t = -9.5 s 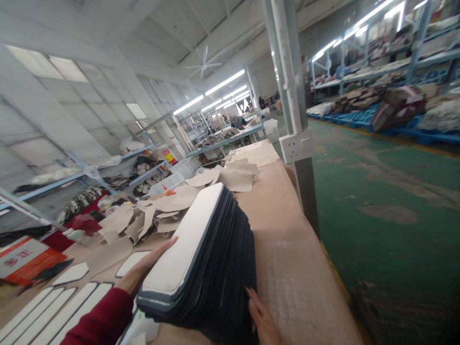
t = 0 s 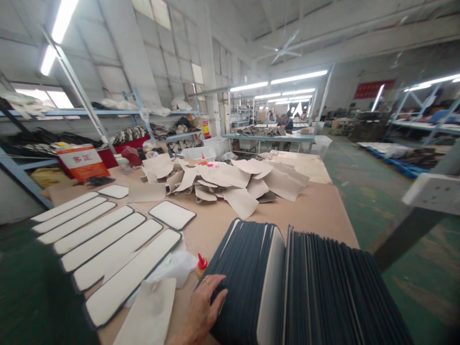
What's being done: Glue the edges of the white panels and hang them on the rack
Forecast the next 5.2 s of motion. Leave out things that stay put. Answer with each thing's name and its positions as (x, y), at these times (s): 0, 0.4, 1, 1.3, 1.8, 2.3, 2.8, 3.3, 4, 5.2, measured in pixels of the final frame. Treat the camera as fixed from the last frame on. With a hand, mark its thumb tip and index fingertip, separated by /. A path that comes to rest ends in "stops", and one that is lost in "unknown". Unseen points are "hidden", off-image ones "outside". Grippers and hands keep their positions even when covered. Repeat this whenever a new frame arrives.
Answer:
stack of dark-edged white panels: (295, 287) (286, 299) (303, 289) (307, 288) (308, 287) (306, 286) (306, 286) (301, 288) (302, 290) (298, 287)
left hand: (225, 288)/(227, 277) (334, 322)/(340, 295) outside outside outside outside outside outside outside outside

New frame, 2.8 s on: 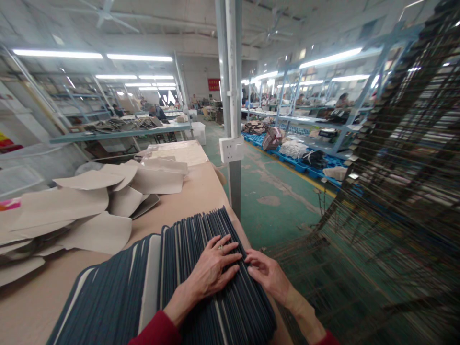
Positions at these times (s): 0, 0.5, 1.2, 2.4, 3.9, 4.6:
stack of dark-edged white panels: (175, 286) (172, 290) (173, 292) (170, 293) (166, 298) (164, 303)
left hand: (238, 268)/(246, 258) (238, 269)/(244, 257) (238, 268)/(242, 255) (236, 269)/(242, 263) (235, 269)/(242, 256) (229, 269)/(233, 263)
right hand: (249, 269)/(246, 265) (254, 268)/(247, 260) (252, 266)/(245, 265) (249, 276)/(243, 264) (252, 278)/(242, 275) (245, 283)/(242, 276)

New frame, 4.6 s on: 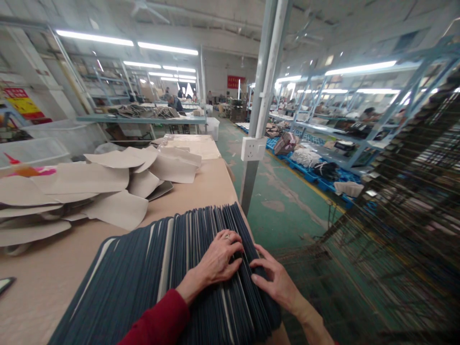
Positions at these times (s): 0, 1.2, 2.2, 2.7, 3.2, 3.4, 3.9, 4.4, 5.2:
right hand: (254, 277)/(250, 270) (252, 280)/(248, 271) (249, 284)/(248, 273) (251, 283)/(248, 272) (252, 282)/(247, 272) (251, 283)/(247, 272) (250, 283)/(246, 272) (248, 285)/(246, 274) (244, 292)/(243, 277)

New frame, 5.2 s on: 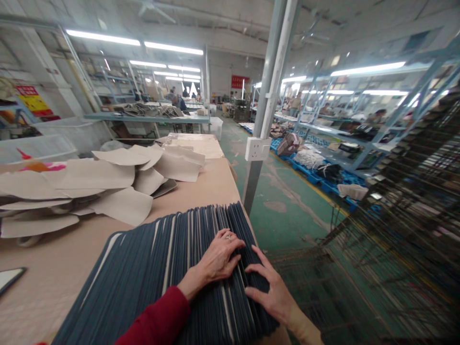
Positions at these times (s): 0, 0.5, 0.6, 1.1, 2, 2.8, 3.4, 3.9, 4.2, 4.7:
stack of dark-edged white panels: (178, 278) (175, 279) (175, 280) (174, 282) (171, 285) (169, 289) (170, 284) (170, 286) (170, 288) (166, 293)
left hand: (239, 257)/(245, 250) (241, 258)/(246, 249) (241, 258)/(246, 249) (238, 259)/(246, 246) (232, 255)/(247, 246) (236, 254)/(248, 244) (230, 250)/(239, 237) (232, 253)/(239, 237) stops
right hand: (246, 289)/(246, 275) (249, 290)/(246, 275) (250, 289)/(246, 275) (252, 287)/(247, 268) (248, 285)/(241, 281) (245, 298)/(241, 282) (248, 291)/(243, 274) (245, 293)/(243, 275) (246, 290)/(243, 275) (239, 300)/(243, 274)

